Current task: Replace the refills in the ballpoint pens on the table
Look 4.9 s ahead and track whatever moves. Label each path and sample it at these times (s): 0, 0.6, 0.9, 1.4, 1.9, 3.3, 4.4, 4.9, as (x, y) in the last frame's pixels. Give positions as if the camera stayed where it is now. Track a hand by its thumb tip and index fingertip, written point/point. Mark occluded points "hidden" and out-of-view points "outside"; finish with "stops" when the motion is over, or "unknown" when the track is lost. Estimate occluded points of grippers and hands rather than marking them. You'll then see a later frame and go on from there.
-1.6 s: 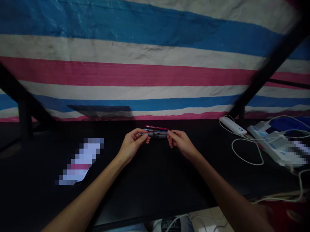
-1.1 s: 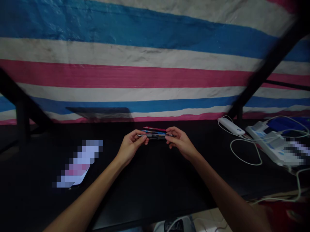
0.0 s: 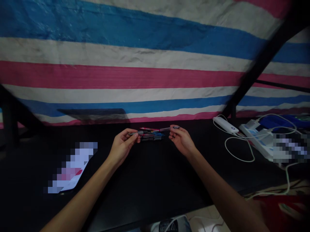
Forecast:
black ballpoint pen: (153, 131) (153, 134) (152, 138) (151, 136) (151, 138) (161, 139) (171, 143) (165, 139)
left hand: (138, 135)/(137, 133) (144, 138)/(142, 136) (148, 142)/(145, 139) (144, 139)/(142, 136) (145, 140)/(143, 138) (155, 152)/(155, 159) (160, 152)/(155, 162) (157, 151)/(155, 157)
right hand: (172, 130)/(172, 127) (166, 133)/(166, 131) (162, 135)/(163, 139) (161, 138)/(161, 137) (161, 136)/(161, 142) (160, 138)/(157, 140) (163, 134)/(166, 146) (164, 131)/(163, 138)

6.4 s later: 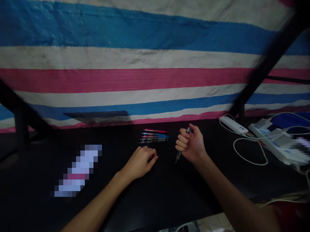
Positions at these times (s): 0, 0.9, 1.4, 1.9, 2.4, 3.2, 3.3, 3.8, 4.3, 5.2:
black ballpoint pen: (183, 146) (182, 145) (179, 140) (184, 141) (190, 148) stops
black ballpoint pen: (153, 142) (153, 142) (153, 142) (154, 145) (155, 144) (155, 138) (153, 140) (156, 141) (158, 144) (153, 151)
left hand: (157, 157)/(156, 160) (157, 157)/(156, 160) (153, 150)/(154, 140) (150, 148)/(149, 143) (146, 146)/(147, 140) (153, 145)/(153, 145) (154, 145)/(155, 145) (148, 141)/(147, 137) (150, 146)/(148, 143) (147, 147)/(143, 151)
right hand: (188, 125)/(191, 138) (188, 125)/(189, 138) (175, 134)/(171, 129) (183, 141)/(181, 135) (169, 144)/(167, 140) (159, 151)/(158, 149) (157, 150)/(157, 150) (162, 144)/(161, 145) (163, 147)/(162, 146) (159, 149)/(159, 157)

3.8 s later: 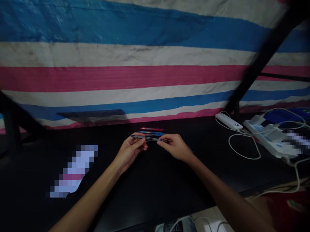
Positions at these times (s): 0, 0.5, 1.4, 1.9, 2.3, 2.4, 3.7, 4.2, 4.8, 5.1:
black ballpoint pen: (149, 139) (152, 141) (148, 149) (146, 150) (146, 148) (147, 147) (150, 136) stops
left hand: (145, 139)/(144, 136) (146, 144)/(145, 142) (143, 146)/(140, 149) (142, 148)/(140, 149) (143, 148)/(141, 154) (144, 147)/(143, 151) (144, 139)/(142, 137) (145, 139)/(143, 137) (143, 138)/(144, 139) (142, 136)/(141, 145)
right hand: (159, 142)/(158, 143) (159, 145)/(158, 144) (155, 147)/(156, 155) (154, 149)/(154, 154) (156, 150)/(150, 146) (156, 148)/(151, 144) (164, 133)/(163, 140) (162, 137)/(163, 136) (164, 138)/(164, 134) (164, 137)/(164, 134)

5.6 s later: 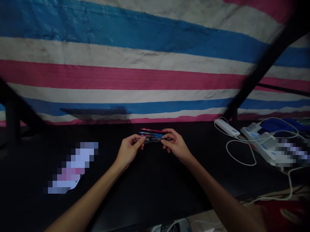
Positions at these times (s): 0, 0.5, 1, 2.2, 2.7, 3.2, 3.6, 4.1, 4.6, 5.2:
black ballpoint pen: (154, 138) (156, 136) (155, 132) (155, 140) (155, 140) (154, 140) (153, 140) (158, 141) stops
left hand: (146, 138)/(145, 141) (144, 137)/(143, 137) (140, 135)/(139, 133) (148, 142)/(147, 139) (148, 142)/(147, 139) (148, 142)/(146, 139) (148, 142)/(147, 140) (150, 144)/(150, 145) (149, 145)/(151, 143) (151, 147)/(152, 146)
right hand: (162, 140)/(162, 133) (167, 136)/(167, 133) (172, 132)/(173, 130) (167, 134)/(164, 135) (164, 139)/(164, 139) (166, 135)/(166, 144) (164, 137)/(164, 144) (167, 136)/(169, 145) (167, 133)/(167, 142) (167, 132)/(166, 140)

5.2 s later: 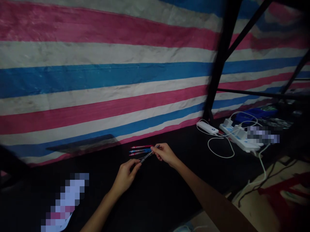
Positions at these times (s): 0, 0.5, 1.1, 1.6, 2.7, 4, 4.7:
black ballpoint pen: (148, 155) (148, 155) (145, 154) (146, 152) (162, 153) stops
right hand: (152, 146)/(153, 153) (152, 146)/(154, 153) (151, 148)/(153, 152) (153, 145)/(150, 147) (167, 134)/(166, 145) (167, 136)/(169, 143) (164, 151)/(162, 145)

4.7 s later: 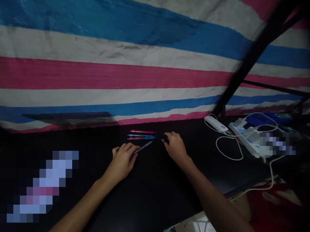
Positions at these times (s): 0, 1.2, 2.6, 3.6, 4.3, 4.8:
black ballpoint pen: (166, 144) (175, 147) (175, 147) (175, 147) hidden hidden
black ballpoint pen: (142, 148) (140, 143) (140, 150) (136, 157) (143, 143) (144, 143)
left hand: (137, 154)/(141, 150) (146, 154)/(143, 151) (134, 151)/(135, 151) (132, 154)/(129, 158) (132, 147)/(132, 144) (132, 144)/(133, 148)
right hand: (166, 142)/(165, 134) (147, 151)/(142, 147) (148, 151)/(146, 159) (142, 160)/(142, 165) (155, 142)/(153, 147) (154, 145)/(151, 140)

